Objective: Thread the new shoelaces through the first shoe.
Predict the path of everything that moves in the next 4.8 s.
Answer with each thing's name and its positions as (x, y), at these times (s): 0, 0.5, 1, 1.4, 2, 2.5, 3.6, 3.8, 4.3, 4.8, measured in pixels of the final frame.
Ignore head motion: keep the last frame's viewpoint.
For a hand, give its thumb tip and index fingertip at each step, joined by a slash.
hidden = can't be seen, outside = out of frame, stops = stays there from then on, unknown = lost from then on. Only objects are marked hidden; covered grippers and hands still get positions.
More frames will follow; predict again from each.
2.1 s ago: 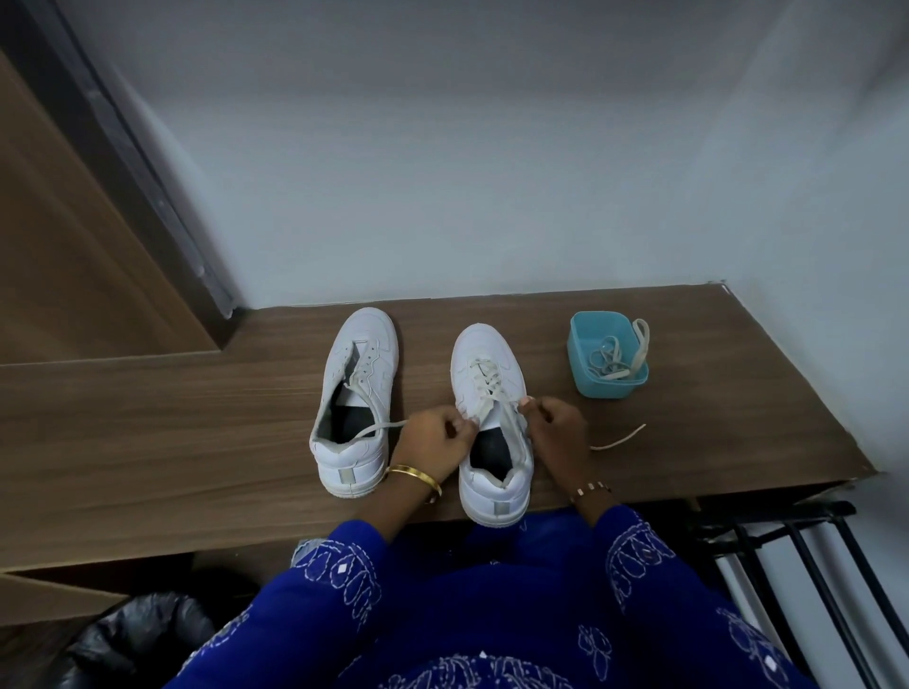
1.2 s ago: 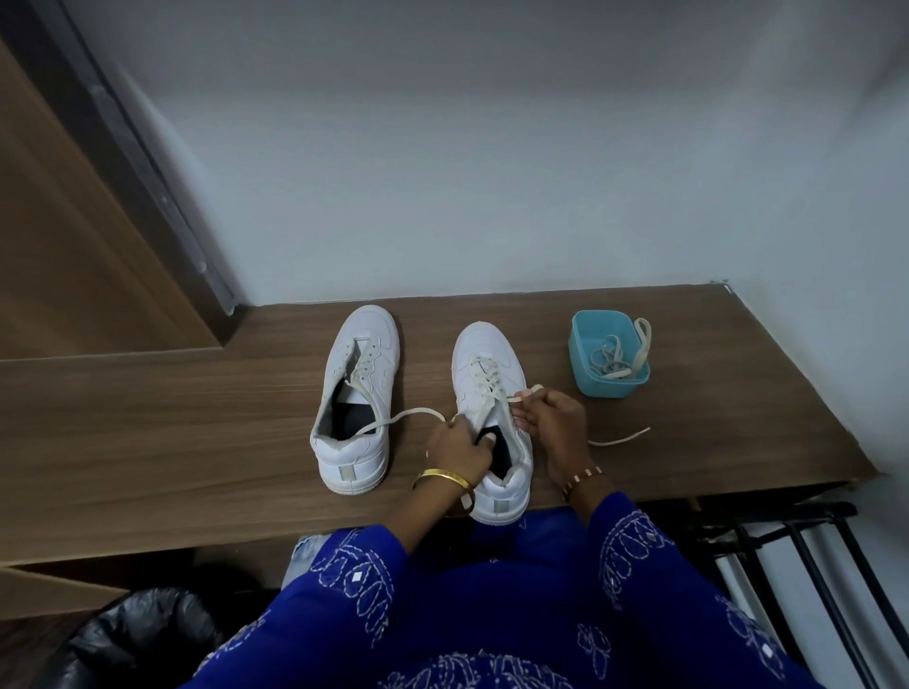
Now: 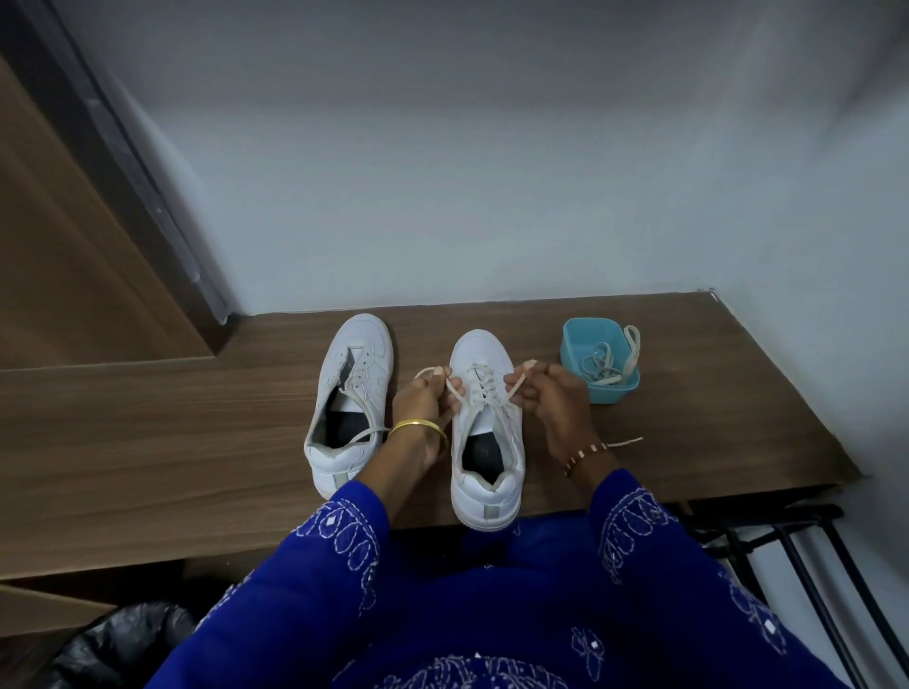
off-white shoelace: (484, 393) (492, 375) (487, 355) (490, 347) (488, 359) (481, 352) (487, 341) (489, 360) (487, 399) (488, 400)
left hand: (440, 372)/(452, 372) (466, 266)/(486, 277) (498, 279)/(505, 306) (494, 277)/(498, 302) (475, 277)/(481, 293) (477, 274)/(474, 297) (433, 275)/(443, 280) (407, 297)/(411, 307) (377, 359)/(379, 375) (468, 412)/(462, 396)
right hand: (524, 369)/(516, 373) (518, 209)/(502, 222) (512, 244)/(501, 269) (506, 288)/(506, 297) (495, 353)/(500, 376) (482, 298)/(467, 310) (521, 271)/(520, 270) (551, 294)/(553, 296) (586, 368)/(583, 379) (525, 402)/(524, 393)

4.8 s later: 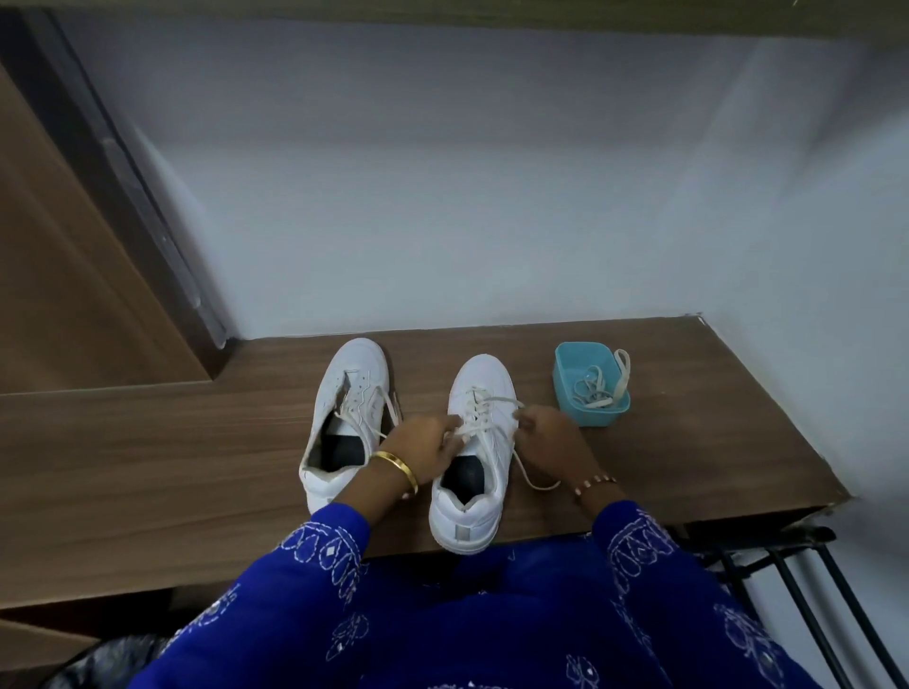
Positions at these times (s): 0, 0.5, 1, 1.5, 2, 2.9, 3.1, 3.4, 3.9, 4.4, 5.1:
off-white shoelace: (481, 423) (481, 425) (480, 421) (481, 406) (482, 400) (478, 395) (478, 387) (464, 389) (469, 405) (472, 407) (474, 423)
left hand: (462, 435)/(456, 419) (455, 431)/(449, 443) (434, 389)/(442, 417) (462, 358)/(478, 363) (491, 384)/(489, 406) (482, 370)/(487, 393) (475, 375)/(476, 398) (465, 370)/(483, 371) (471, 406)/(481, 388) (456, 393)/(477, 385) (396, 412)/(410, 410)
right hand: (518, 425)/(517, 416) (514, 435)/(518, 451) (515, 394)/(503, 413) (508, 351)/(503, 361) (448, 358)/(451, 361) (496, 364)/(504, 379) (523, 357)/(512, 366) (478, 407)/(475, 418) (499, 379)/(481, 372) (487, 401)/(463, 391) (539, 430)/(552, 442)

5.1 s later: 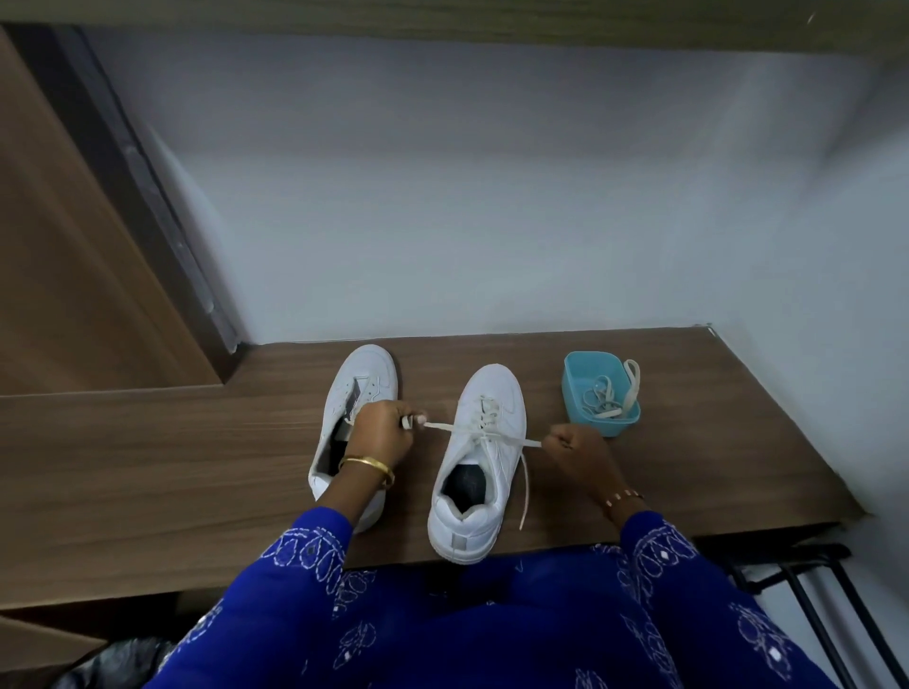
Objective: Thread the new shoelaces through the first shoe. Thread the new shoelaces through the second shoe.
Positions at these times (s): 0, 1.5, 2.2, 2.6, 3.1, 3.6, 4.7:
white sneaker: (479, 462) (502, 400) stops
white sneaker: (351, 426) (351, 426) (360, 435) (414, 463) (420, 466) (422, 454) (422, 454)
off-white shoelace: (484, 432) (499, 380) stops
off-white shoelace: (612, 395) (612, 395) (612, 395) (612, 395) (612, 395) (607, 395) (591, 314)
left hand: (406, 420)/(420, 417) (478, 413)/(480, 402) (341, 422)/(344, 414) (402, 454)/(400, 434) (425, 409)/(428, 391) (566, 394)/(573, 372) (603, 381)/(589, 356)
right hand: (549, 440)/(562, 452) (520, 400)/(524, 398) (378, 456)/(387, 413) (447, 482)/(442, 433) (451, 418)/(449, 399) (625, 382)/(627, 376) (593, 283)/(591, 294)

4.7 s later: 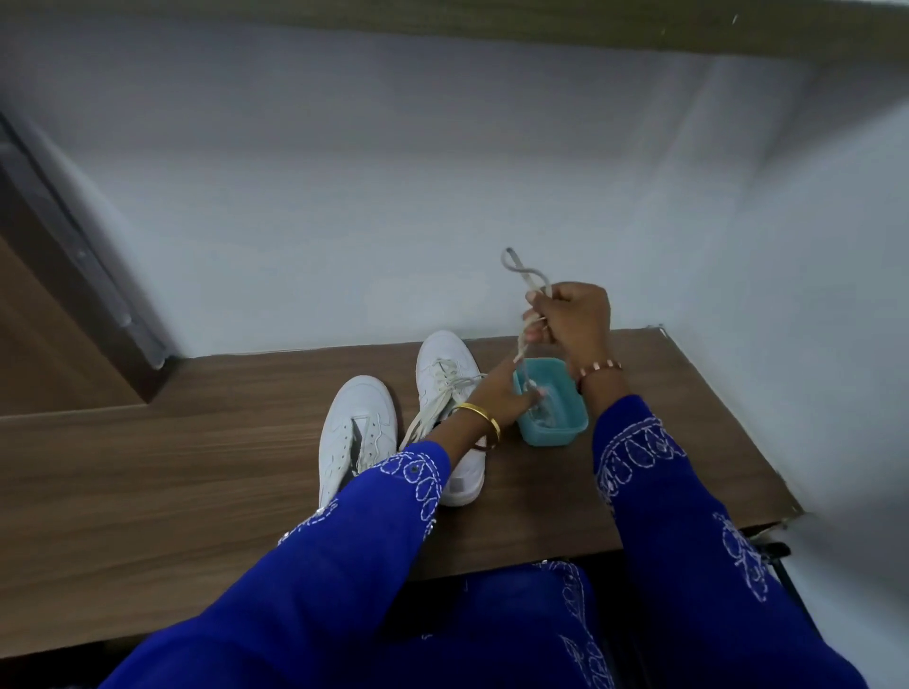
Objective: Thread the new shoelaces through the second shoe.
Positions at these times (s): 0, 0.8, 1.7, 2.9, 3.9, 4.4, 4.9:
off-white shoelace: (531, 324) (410, 339) (308, 259) (283, 322) (336, 229) (265, 131) (278, 254)
left hand: (545, 393)/(533, 366) (373, 241)/(390, 269) (247, 314)/(254, 311) (207, 213)/(231, 226) (319, 211)/(317, 244) (209, 28)/(232, 66) (208, 116)/(220, 143)
right hand: (531, 292)/(528, 305) (419, 399)/(412, 396) (321, 208)/(311, 236) (403, 348)/(403, 336) (357, 236)/(353, 242) (335, 255)/(327, 284) (349, 231)/(332, 252)

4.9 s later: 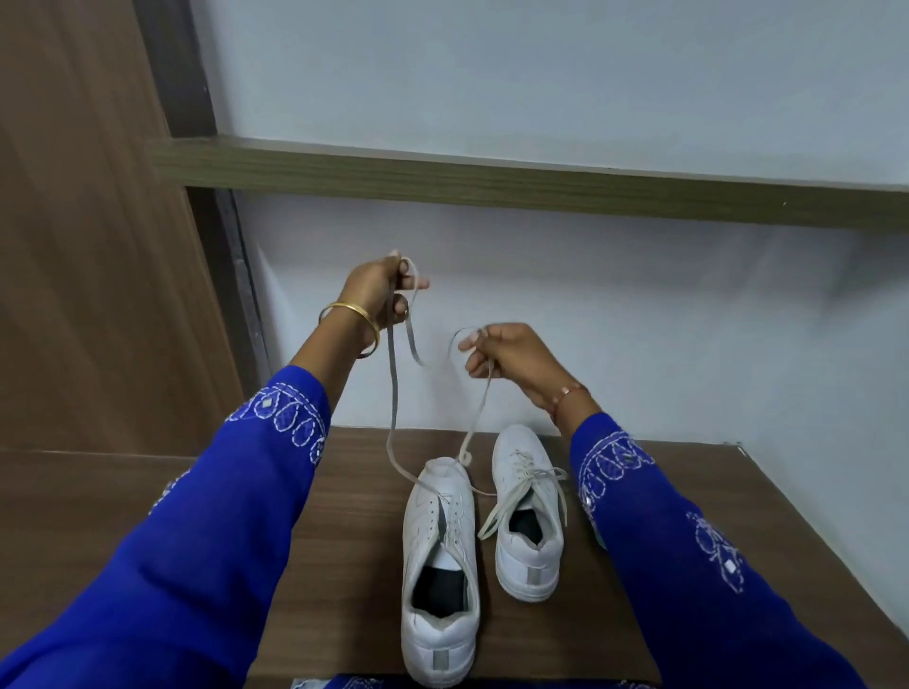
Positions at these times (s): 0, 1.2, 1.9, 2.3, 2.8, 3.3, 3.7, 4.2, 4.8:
off-white shoelace: (423, 348) (473, 366) (407, 294) (422, 322) (469, 314) (454, 280) (454, 277) (461, 305) (444, 387)
left hand: (393, 254)/(401, 272) (479, 342)/(444, 337) (371, 238)/(346, 241) (429, 276)/(403, 270) (426, 216)/(423, 243) (432, 222)/(437, 243) (451, 259)/(468, 275) (404, 335)/(403, 362) (444, 326)/(446, 353)
right hand: (474, 335)/(459, 350) (485, 321)/(493, 329) (488, 445)/(510, 479) (468, 391)/(465, 392) (507, 282)/(491, 285) (450, 301)/(453, 310) (473, 186)/(461, 192) (550, 214)/(540, 208) (468, 358)/(453, 355)

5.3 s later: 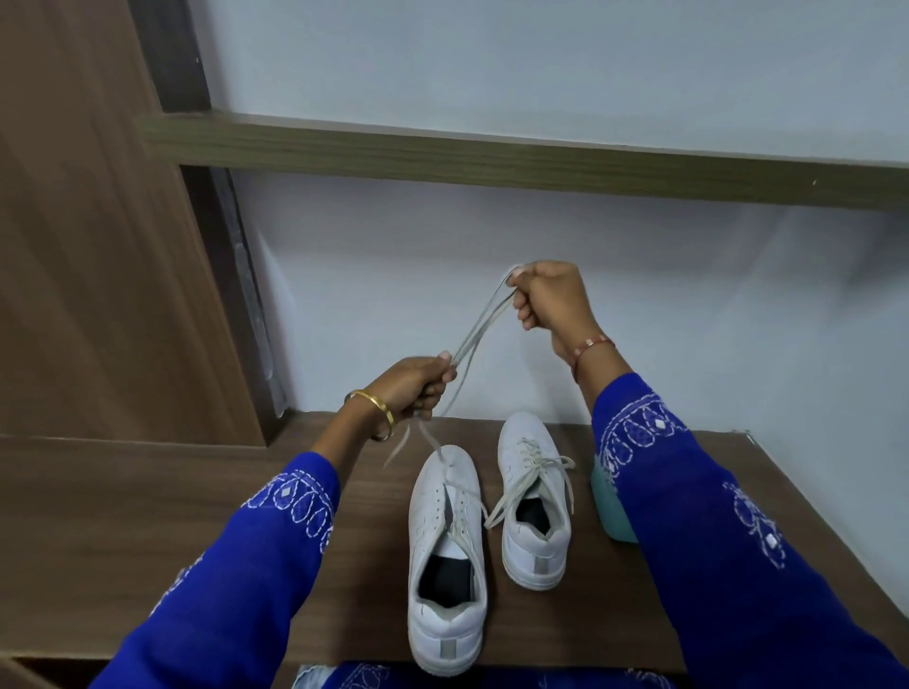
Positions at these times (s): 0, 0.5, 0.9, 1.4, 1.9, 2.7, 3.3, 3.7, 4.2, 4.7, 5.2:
off-white shoelace: (473, 338) (463, 401) (438, 426) (461, 416) (455, 404) (456, 436) (422, 448) (416, 448) stops
left hand: (448, 349)/(443, 380) (432, 385)/(439, 388) (425, 377)/(431, 368) (422, 399)/(440, 386) (385, 372)/(401, 364) (436, 406)/(443, 408) (443, 482)/(454, 488) (452, 483)/(451, 482) (441, 513)/(453, 508) (454, 506)/(451, 506) (457, 519)/(459, 516)
right hand: (518, 282)/(508, 286) (490, 367)/(492, 353) (446, 459)/(449, 462) (473, 414)/(469, 417) (501, 331)/(489, 337) (473, 457)/(478, 465) (487, 455)/(491, 474) (473, 453)/(478, 474) (469, 473)/(475, 491) (479, 484)/(481, 493) (480, 498)/(477, 502)

